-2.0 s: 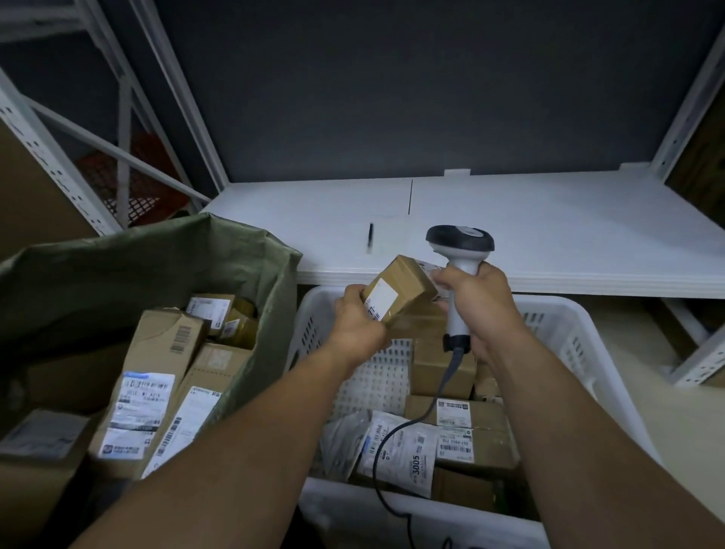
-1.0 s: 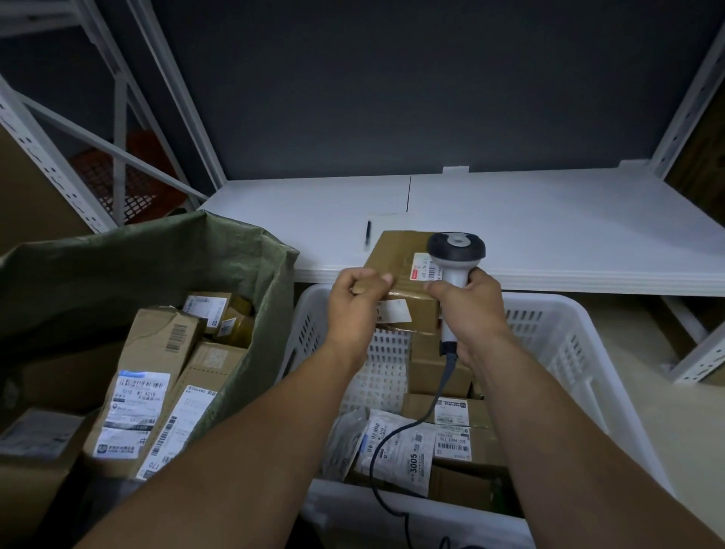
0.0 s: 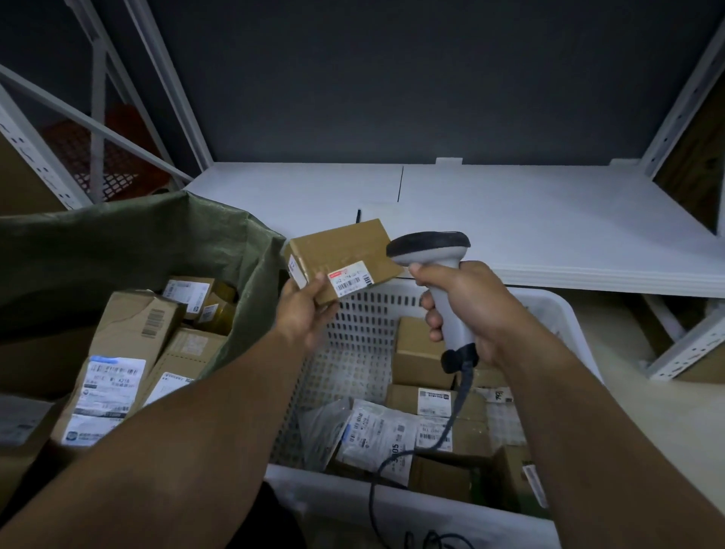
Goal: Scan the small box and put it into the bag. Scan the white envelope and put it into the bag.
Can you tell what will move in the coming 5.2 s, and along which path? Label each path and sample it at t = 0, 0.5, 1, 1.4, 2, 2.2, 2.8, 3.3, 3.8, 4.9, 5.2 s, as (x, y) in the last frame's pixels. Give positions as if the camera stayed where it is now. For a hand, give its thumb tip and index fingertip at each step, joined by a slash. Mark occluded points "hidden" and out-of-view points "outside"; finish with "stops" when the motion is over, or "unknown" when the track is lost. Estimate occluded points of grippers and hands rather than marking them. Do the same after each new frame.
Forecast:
handheld barcode scanner: (442, 283) (440, 293) (438, 292) (440, 291) (442, 290) (446, 290) (474, 281) (483, 283) (460, 271) (347, 261) (364, 266)
small cardboard box: (342, 259) (349, 270) (333, 267) (329, 270) (326, 274) (331, 274) (334, 271) (328, 268) (321, 256) (202, 286) (192, 284)
left hand: (323, 279)/(320, 274) (320, 283)/(318, 275) (313, 283)/(301, 270) (311, 283)/(296, 270) (299, 285)/(281, 288) (304, 285)/(292, 289) (312, 283)/(303, 286) (308, 281)/(294, 285) (303, 274)/(300, 282) (210, 273)/(209, 288) (240, 275)/(242, 273)
right hand: (411, 270)/(415, 285) (406, 286)/(415, 298) (405, 284)/(414, 296) (405, 285)/(417, 297) (407, 285)/(419, 297) (409, 284)/(421, 297) (433, 273)/(444, 288) (436, 274)/(448, 291) (415, 258)/(428, 275) (320, 274)/(326, 271) (340, 277)/(346, 276)

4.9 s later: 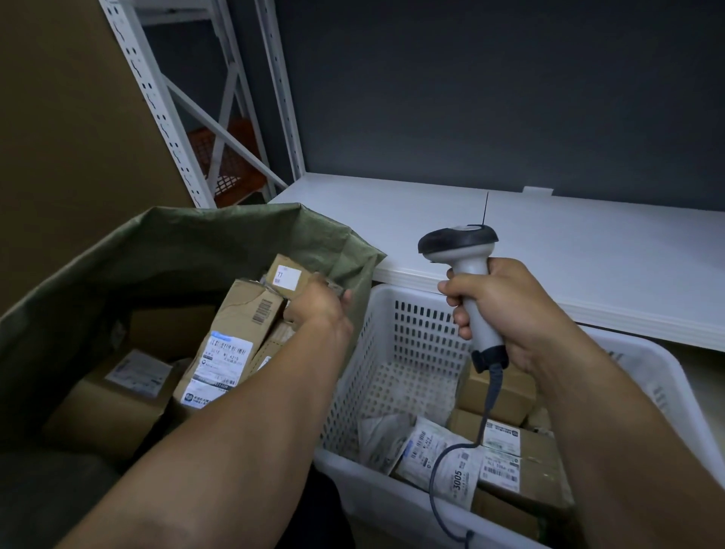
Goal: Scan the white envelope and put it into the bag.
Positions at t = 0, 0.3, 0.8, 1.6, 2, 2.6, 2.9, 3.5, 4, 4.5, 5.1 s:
handheld barcode scanner: (470, 281) (484, 287) (529, 331) (504, 361) (511, 364) (522, 371) (521, 371) (549, 350) (540, 320) (552, 322) (551, 322)
white envelope marked 3005: (439, 461) (439, 461) (439, 461) (438, 469) (441, 490) (441, 494) (438, 496) (481, 380) (390, 313) (401, 306) (402, 300)
left hand: (322, 273)/(316, 287) (350, 279)/(353, 277) (452, 362)/(450, 360) (424, 433)/(429, 414) (427, 443)/(429, 433) (437, 458)/(434, 437) (432, 454)/(432, 446) (453, 365)/(457, 367) (370, 329)/(374, 322) (386, 326)/(389, 319) (396, 319)/(394, 316)
right hand: (441, 289)/(447, 287) (458, 294)/(464, 295) (508, 337)/(509, 337) (489, 363)/(493, 365) (494, 367)/(495, 368) (506, 375)/(507, 376) (504, 374)/(505, 375) (523, 345)/(524, 352) (509, 307)/(509, 317) (516, 312)/(525, 325) (515, 312)/(522, 326)

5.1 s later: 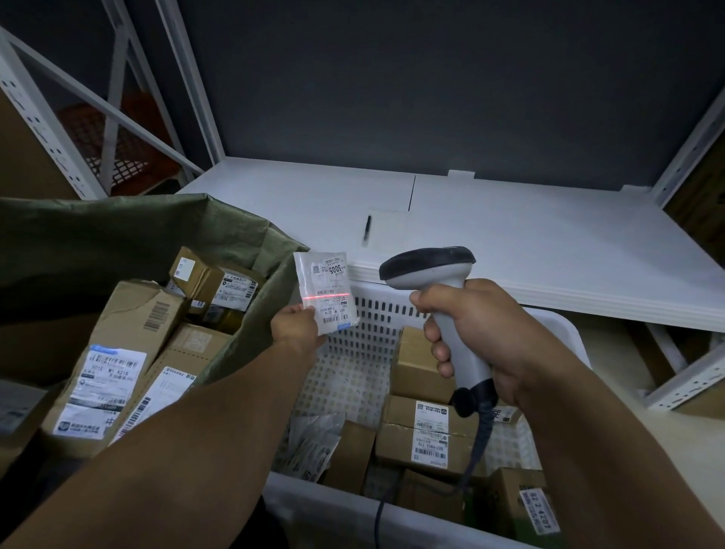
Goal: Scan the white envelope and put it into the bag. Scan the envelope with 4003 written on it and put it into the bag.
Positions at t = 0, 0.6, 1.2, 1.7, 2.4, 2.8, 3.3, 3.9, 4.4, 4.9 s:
handheld barcode scanner: (444, 307) (446, 318) (431, 289) (384, 272) (389, 284) (406, 295) (393, 328) (396, 346) (403, 342) (431, 333)
white envelope marked 3005: (326, 291) (322, 284) (313, 264) (199, 248) (163, 267) stops
white envelope marked 3021: (313, 448) (313, 448) (313, 448) (313, 448) (313, 448) (313, 448) (313, 448) (317, 456) (317, 446) (367, 382)
left hand: (314, 312)/(313, 308) (300, 311)/(304, 304) (284, 278)/(292, 286) (225, 278)/(172, 246) (248, 277)/(255, 271) (338, 338)/(341, 340) (341, 425)/(339, 418) (348, 431)/(348, 422) (322, 428)/(328, 421) (355, 341)/(356, 345)
right hand: (410, 299)/(417, 313) (412, 311)/(415, 323) (396, 292)/(401, 293) (355, 285)/(363, 279) (365, 297)/(370, 293) (387, 309)/(387, 304) (381, 341)/(381, 334) (383, 360)/(383, 352) (392, 355)/(392, 347) (416, 348)/(414, 335)

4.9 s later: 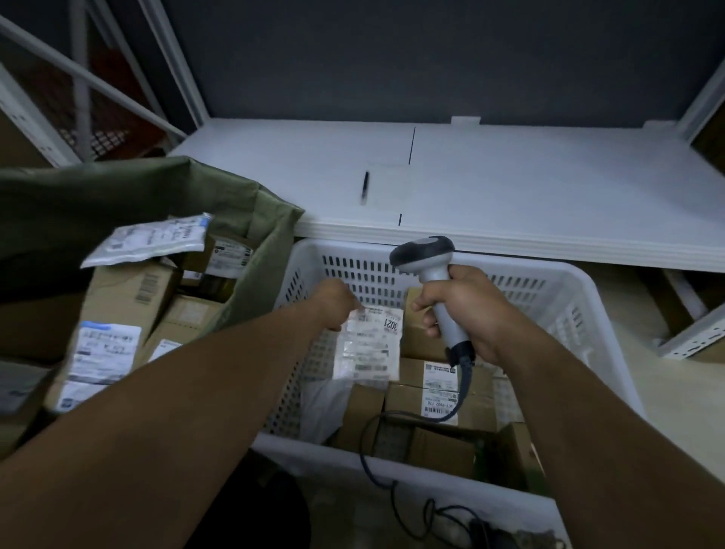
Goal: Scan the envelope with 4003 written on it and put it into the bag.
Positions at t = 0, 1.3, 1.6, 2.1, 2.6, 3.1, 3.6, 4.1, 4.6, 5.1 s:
handheld barcode scanner: (435, 288) (464, 275) (463, 274) (473, 268) (481, 267) (480, 281) (495, 284) (507, 286) (500, 285) (495, 282)
white envelope marked 3021: (369, 343) (334, 282) (332, 283) (324, 287) (331, 289) (323, 284) stops
left hand: (356, 302)/(357, 307) (307, 273)/(308, 266) (305, 275)/(306, 270) (299, 278)/(296, 275) (302, 279)/(304, 277) (286, 274)/(284, 276) (285, 263)/(266, 265) (282, 262)/(262, 260) unknown
right hand: (419, 305)/(417, 291) (426, 274)/(446, 291) (425, 274)/(445, 293) (433, 271)/(457, 289) (441, 271)/(463, 288) (440, 284)/(468, 303) (452, 287)/(489, 312) (463, 290)/(497, 314) (457, 288)/(494, 313) (453, 286)/(481, 308)

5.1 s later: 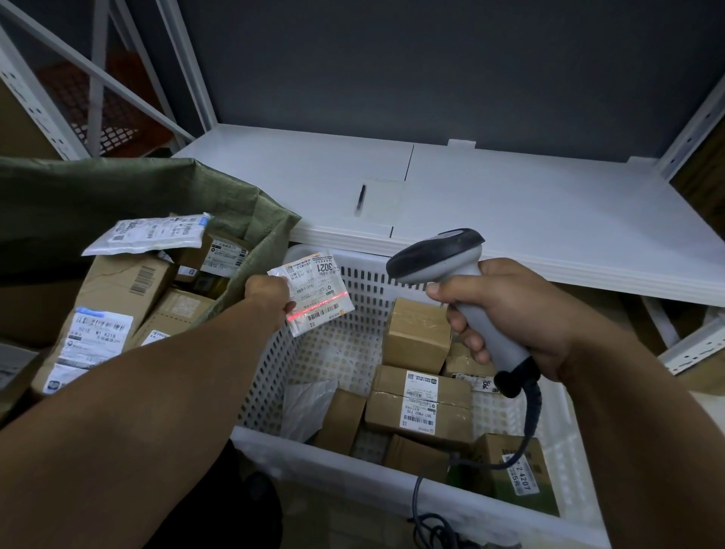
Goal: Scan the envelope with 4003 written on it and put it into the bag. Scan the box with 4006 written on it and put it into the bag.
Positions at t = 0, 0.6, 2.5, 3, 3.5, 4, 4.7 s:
handheld barcode scanner: (462, 292) (433, 271) (382, 274) (385, 315) (386, 323) (395, 320) (415, 299)
white envelope marked 3021: (313, 292) (322, 281) (188, 220) stops
white envelope marked 4003: (307, 409) (307, 409) (307, 409) (307, 409) (307, 409) (317, 411) (343, 307)
left hand: (283, 281)/(280, 281) (287, 272)/(289, 272) (337, 317)/(341, 325) unknown
right hand: (425, 294)/(448, 314) (397, 264)/(412, 283) (360, 279)/(362, 282) (366, 315)/(368, 321) (368, 324)/(369, 328) (377, 321)/(378, 327) (392, 298)/(394, 305)

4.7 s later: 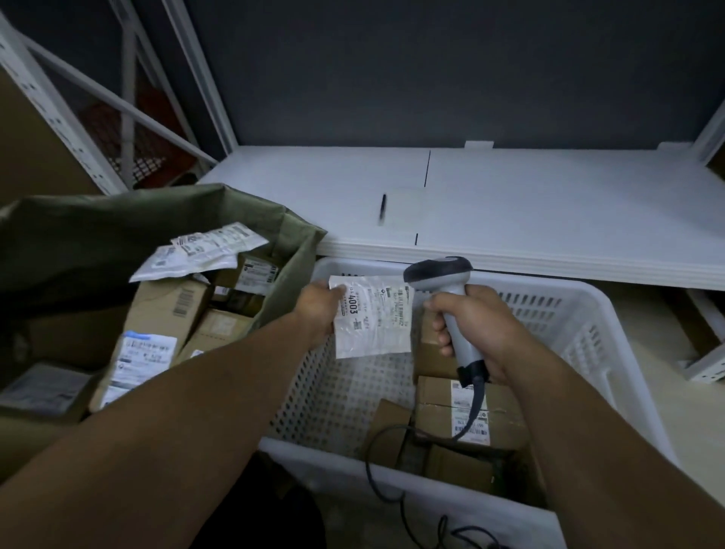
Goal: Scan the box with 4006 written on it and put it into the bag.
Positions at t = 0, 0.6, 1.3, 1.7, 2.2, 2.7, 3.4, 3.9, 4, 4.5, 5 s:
handheld barcode scanner: (451, 306) (469, 290) (465, 274) (457, 275) (457, 276) (446, 279) (446, 290) (454, 285) (455, 285) (458, 286) (461, 287)
white envelope marked 4003: (373, 316) (376, 283) (390, 266) (390, 259) (394, 282) (354, 262) (343, 264) (340, 266) (342, 266) (348, 266) (348, 263)
left hand: (343, 289)/(349, 293) (330, 276)/(345, 272) (356, 285)/(370, 277) (362, 288)/(374, 276) (363, 280)/(370, 279) (330, 281)/(338, 270) (322, 282)/(329, 267) (319, 283)/(328, 269) (321, 283)/(329, 269) (323, 282)/(335, 267) (327, 283)/(335, 270)
right hand: (427, 307)/(430, 314) (447, 286)/(443, 291) (443, 265)/(439, 264) (433, 267)/(428, 268) (436, 273)/(432, 273) (420, 277)/(421, 283) (412, 287)/(414, 293) (420, 282)/(417, 288) (421, 282)/(418, 289) (423, 284)/(422, 289) (427, 287)/(427, 295)

